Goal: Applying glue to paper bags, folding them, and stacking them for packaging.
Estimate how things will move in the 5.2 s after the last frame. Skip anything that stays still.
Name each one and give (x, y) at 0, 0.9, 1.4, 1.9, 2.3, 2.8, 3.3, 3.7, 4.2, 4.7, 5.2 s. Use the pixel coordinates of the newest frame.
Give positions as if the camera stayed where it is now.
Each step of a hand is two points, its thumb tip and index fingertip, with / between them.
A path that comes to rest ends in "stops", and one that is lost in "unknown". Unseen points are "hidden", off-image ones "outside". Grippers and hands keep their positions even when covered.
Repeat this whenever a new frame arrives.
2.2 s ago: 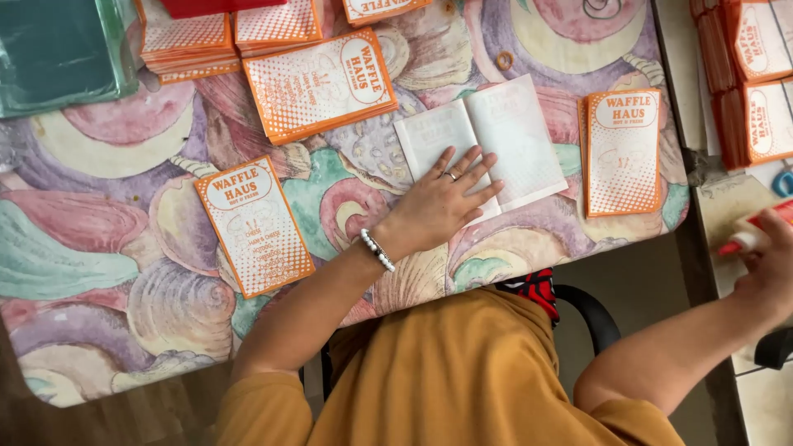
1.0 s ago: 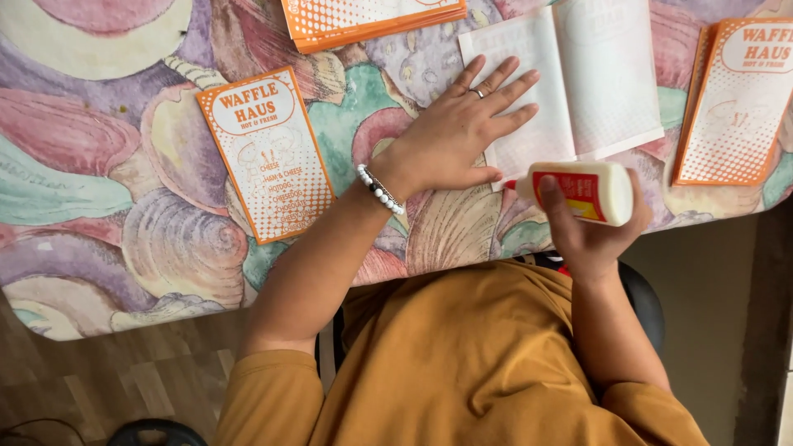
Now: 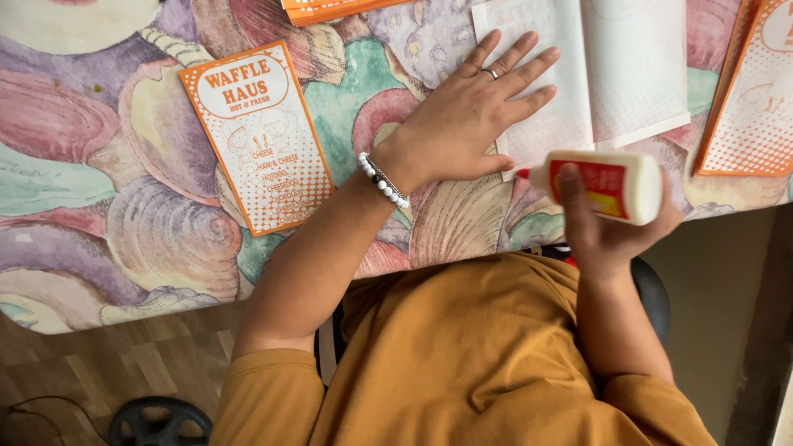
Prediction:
white glue bottle with red label and nozzle: (596, 186) (643, 182) (684, 167) (693, 166) (704, 162) outside outside (603, 204) (586, 210) (596, 209) (644, 192)
orange and white Waffle Haus paper bag: (585, 69) (587, 73) (591, 76) (589, 75) (591, 76) (572, 64) (596, 85) (580, 86) stops
left hand: (511, 166)/(554, 91) (509, 164)/(556, 91) (511, 160)/(557, 90) (511, 161)/(556, 88) (511, 162)/(557, 91) (554, 159)/(574, 98) (585, 162)/(607, 123) (523, 185)/(542, 148) (517, 183)/(534, 144) stops
right hand: (569, 164)/(612, 171) (618, 166)/(701, 172) (659, 150)/(749, 172) (664, 147)/(752, 167) (680, 143)/(775, 168) outside outside (576, 192)/(614, 193) (565, 193)/(607, 194) (575, 189)/(614, 200) (627, 175)/(683, 186)

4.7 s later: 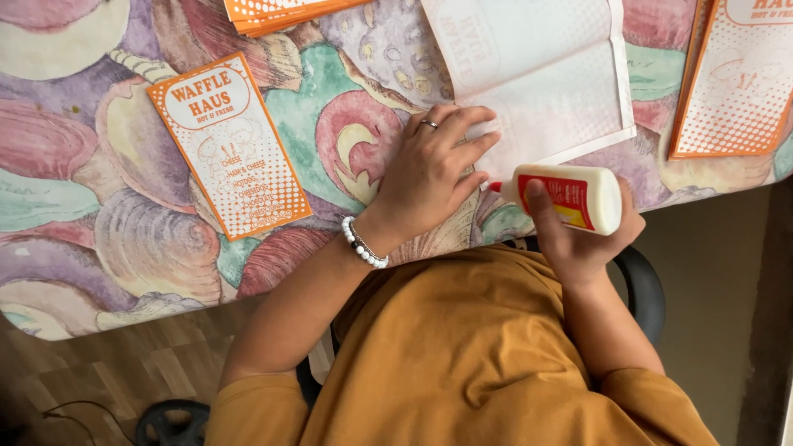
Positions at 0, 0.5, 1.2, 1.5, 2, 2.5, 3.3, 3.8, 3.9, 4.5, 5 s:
white glue bottle with red label and nozzle: (561, 197) (607, 178) (619, 179) (688, 163) (684, 164) (703, 157) outside outside outside outside outside
orange and white Waffle Haus paper bag: (533, 71) (532, 71) (533, 71) (534, 69) (536, 68) (535, 69) (546, 79) (596, 83) (629, 99) (600, 131) (535, 125)
left hand: (482, 175)/(494, 135) (483, 174)/(495, 136) (484, 174)/(495, 138) (484, 173)/(496, 138) (486, 171)/(496, 137) (485, 172)/(496, 135) (477, 77)/outside (490, 106)/(479, 23) (506, 145)/(553, 100) (525, 157)/(540, 79) (492, 188)/(465, 131)
right hand: (538, 178)/(580, 187) (592, 161)/(651, 170) (608, 159)/(653, 176) (673, 139)/(740, 154) (679, 137)/(748, 145) (701, 126)/(749, 148) outside outside outside outside (772, 194)/outside

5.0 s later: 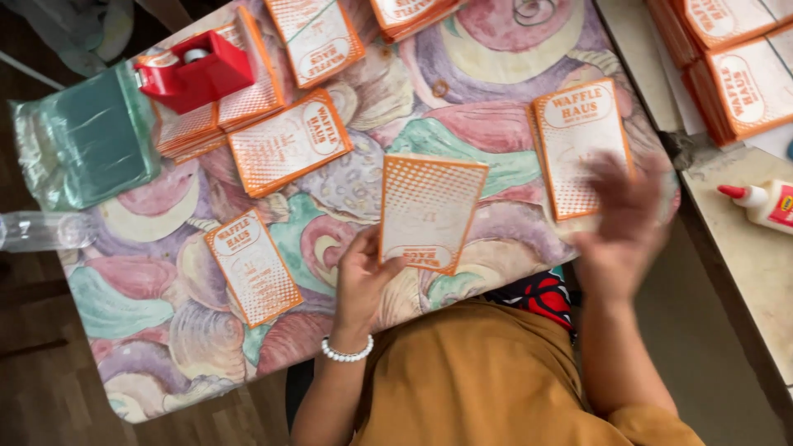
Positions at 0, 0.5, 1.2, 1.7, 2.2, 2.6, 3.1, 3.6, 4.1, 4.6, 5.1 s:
orange and white Waffle Haus paper bag: (430, 213) (434, 220) (423, 235) (412, 236) (414, 201) (424, 203) (433, 211) (432, 204) (432, 199) (437, 198) (441, 194)
left hand: (408, 259)/(386, 225) (390, 231)/(374, 186) (357, 210)/(359, 201) (381, 239)/(364, 201) (307, 218)/(319, 201) (330, 206)/(334, 200) (328, 211)/(337, 206) (328, 207)/(323, 188) (394, 235)/(382, 192) stops
right hand: (578, 231)/(661, 161) (435, 213)/(491, 125) (461, 191)/(517, 131) (425, 204)/(459, 135) (453, 201)/(467, 129) (480, 182)/(522, 106) (494, 171)/(542, 104) (471, 158)/(484, 127) (427, 177)/(415, 162) (452, 177)/(450, 154) (502, 167)/(509, 140)

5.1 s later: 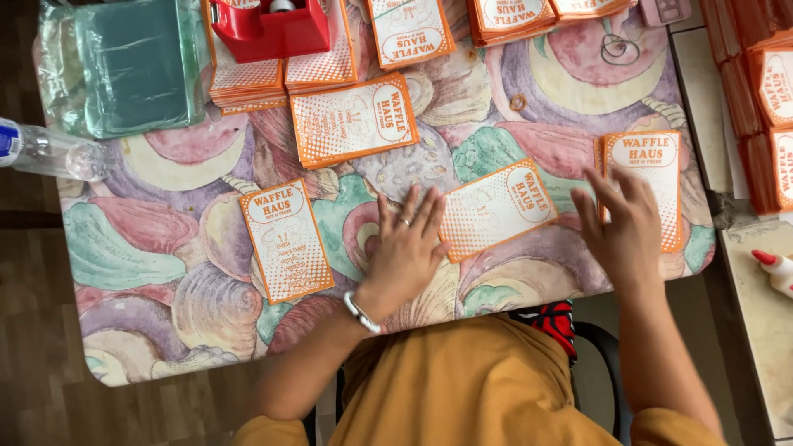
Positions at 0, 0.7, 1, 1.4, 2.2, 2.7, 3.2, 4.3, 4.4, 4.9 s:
white glue bottle with red label and nozzle: (782, 273) (782, 273) (782, 273) (782, 273) (782, 273) (782, 273) outside (696, 251) (684, 248) (507, 256)
orange and white Waffle Haus paper bag: (497, 208) (516, 241) (632, 193) (642, 186) stops
orange and white Waffle Haus paper bag: (286, 240) (286, 240) (286, 240) (283, 241) (506, 180) (484, 193) (477, 193) (493, 183) stops
left hand: (454, 245)/(445, 199) (370, 263)/(341, 240) (332, 261)/(296, 245) (321, 260)/(310, 257) (478, 220)/(449, 178) (464, 228)/(489, 209) (446, 237)/(465, 212) (452, 239)/(462, 199) (452, 241)/(461, 199) (453, 251)/(462, 198)
right hand: (572, 196)/(583, 172) (554, 288)/(595, 241) (669, 241)/(723, 202) (671, 234)/(730, 208) (562, 216)/(593, 184) (522, 245)/(509, 222) outside (694, 296)/(668, 235) (656, 261)/(674, 241) (480, 251)/(505, 254)

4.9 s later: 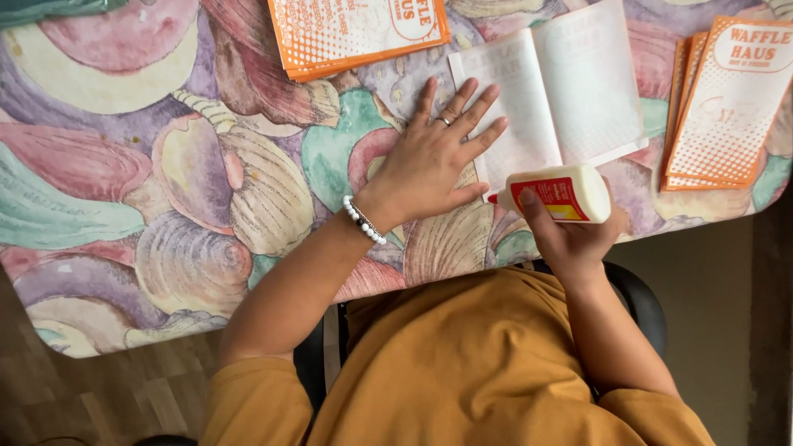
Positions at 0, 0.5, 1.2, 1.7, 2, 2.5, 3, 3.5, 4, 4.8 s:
white glue bottle with red label and nozzle: (554, 196) (549, 203) (573, 199) (594, 197) (607, 191) (627, 188) (638, 194) (599, 191) (637, 181) (772, 193)
left hand: (489, 190)/(507, 121) (489, 189)/(505, 119) (490, 189)/(506, 120) (489, 189)/(506, 120) (489, 189)/(507, 120) (489, 188)/(507, 120) (488, 189)/(506, 120) (489, 189)/(506, 120) (489, 188)/(507, 121) (499, 175)/(513, 138)
right hand: (528, 190)/(558, 195) (525, 197)/(563, 207) (555, 193)/(603, 208) (578, 190)/(626, 213) (593, 186)/(645, 211) (615, 177)/(659, 209) (617, 182)/(662, 201) (582, 181)/(606, 201) (620, 166)/(624, 187) (749, 179)/(773, 184)

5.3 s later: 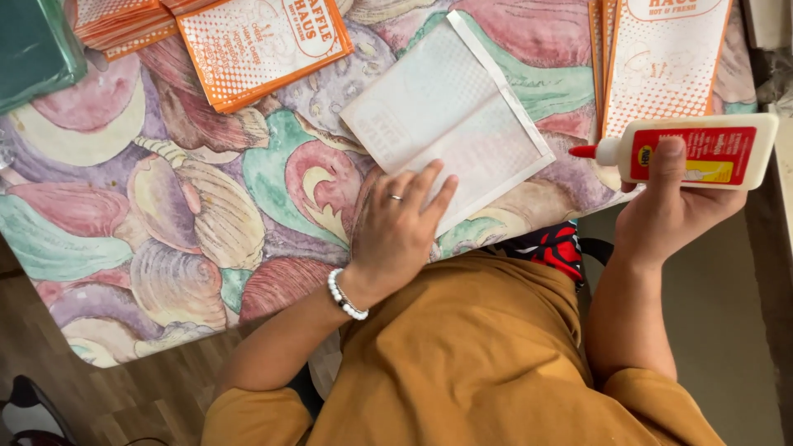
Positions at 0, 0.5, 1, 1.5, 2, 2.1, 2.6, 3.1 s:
white glue bottle with red label and nozzle: (691, 152) (505, 233) (494, 234) (513, 226) (528, 224) (518, 229) (572, 210) (616, 182)
left hand: (432, 206)/(452, 182) (432, 226)/(434, 191) (429, 227)/(432, 194) (424, 224)/(430, 199) (424, 225)/(429, 200) stops
right hand: (674, 142)/(696, 152) (482, 233)/(505, 212) (471, 233)/(496, 213) (493, 222)/(547, 229) (509, 219)/(565, 231) (502, 222)/(555, 230) (557, 207)/(624, 222) (597, 176)/(649, 198)

